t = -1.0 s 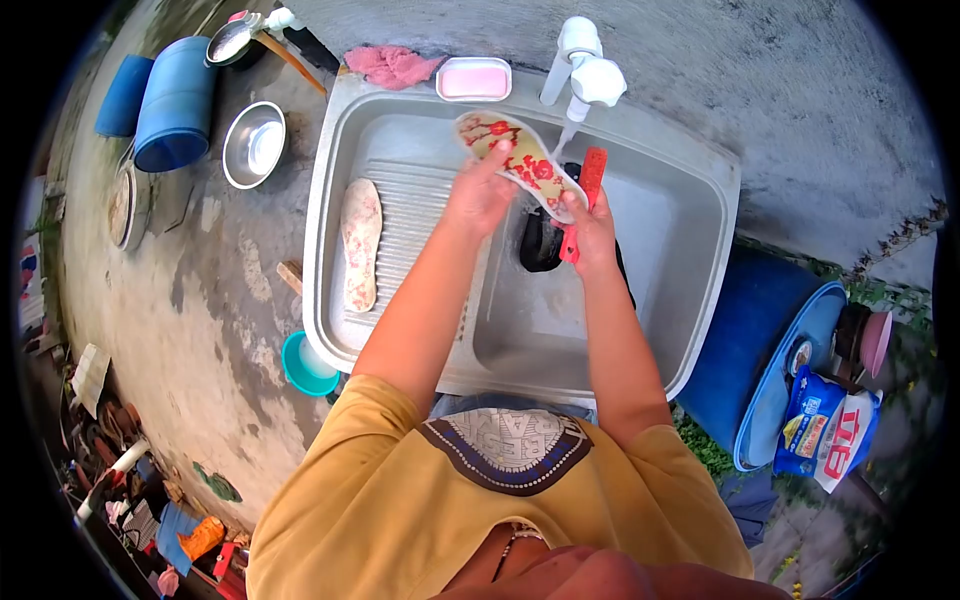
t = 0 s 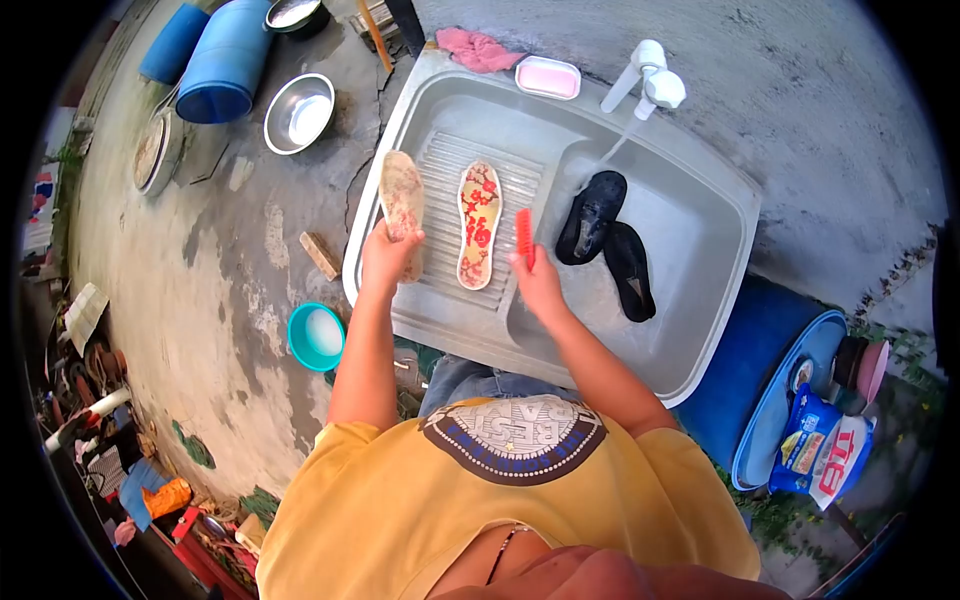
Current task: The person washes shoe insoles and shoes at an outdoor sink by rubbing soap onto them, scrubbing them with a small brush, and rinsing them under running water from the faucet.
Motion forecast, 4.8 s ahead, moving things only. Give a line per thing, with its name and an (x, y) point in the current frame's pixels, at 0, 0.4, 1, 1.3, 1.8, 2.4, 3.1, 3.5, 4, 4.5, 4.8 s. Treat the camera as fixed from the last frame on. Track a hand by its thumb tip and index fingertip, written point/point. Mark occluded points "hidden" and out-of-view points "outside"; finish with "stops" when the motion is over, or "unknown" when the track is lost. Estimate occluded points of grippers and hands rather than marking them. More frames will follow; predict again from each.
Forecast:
floral insole: (478, 225) (478, 225) (478, 225) (478, 225) (478, 225) (478, 225) (478, 225) (478, 225) (478, 225) (478, 225) (476, 189)
floral insole: (402, 210) (561, 207) (589, 213) (590, 208) (581, 181) (590, 189) (589, 168) (593, 195) (572, 145) (551, 119) (503, 204)
red scrub brush: (525, 240) (607, 183) (602, 154) (605, 154) (577, 181) (599, 174) (602, 160) (608, 150) (633, 154) (635, 175) (606, 214)
left hand: (422, 232)/(411, 223) (562, 206)/(568, 199) (570, 149)/(610, 161) (578, 157)/(612, 161) (573, 149)/(602, 155) (577, 146)/(593, 148) (568, 148)/(601, 160) (572, 163)/(600, 177) (573, 137)/(579, 132) (549, 115)/(553, 123) (496, 227)/(462, 195)
right hand: (514, 256)/(523, 252) (594, 186)/(590, 180) (595, 189)/(601, 160) (594, 187)/(600, 163) (579, 203)/(582, 172) (590, 184)/(602, 162) (596, 194)/(600, 169) (603, 184)/(608, 162) (629, 165)/(636, 155) (617, 184)/(630, 180) (590, 224)/(600, 214)

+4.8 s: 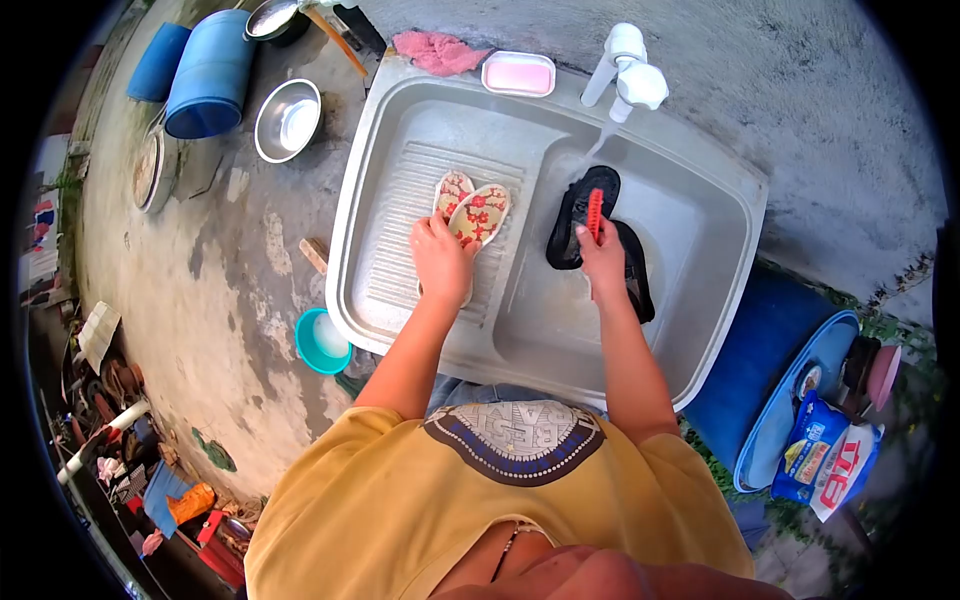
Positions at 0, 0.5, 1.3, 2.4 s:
floral insole: (451, 202) (563, 284) (550, 301) (384, 263)
floral insole: (475, 222) (467, 233) (456, 263) (376, 274)
red scrub brush: (595, 216) (507, 221) (561, 286) (387, 287)
left hand: (475, 241)/(436, 210) (471, 240)/(477, 232) (465, 263)/(471, 254) (381, 256)/(391, 241)
right hand: (578, 229)/(590, 216) (508, 242)/(525, 216) (564, 309)/(573, 290) (515, 115)/(492, 134)

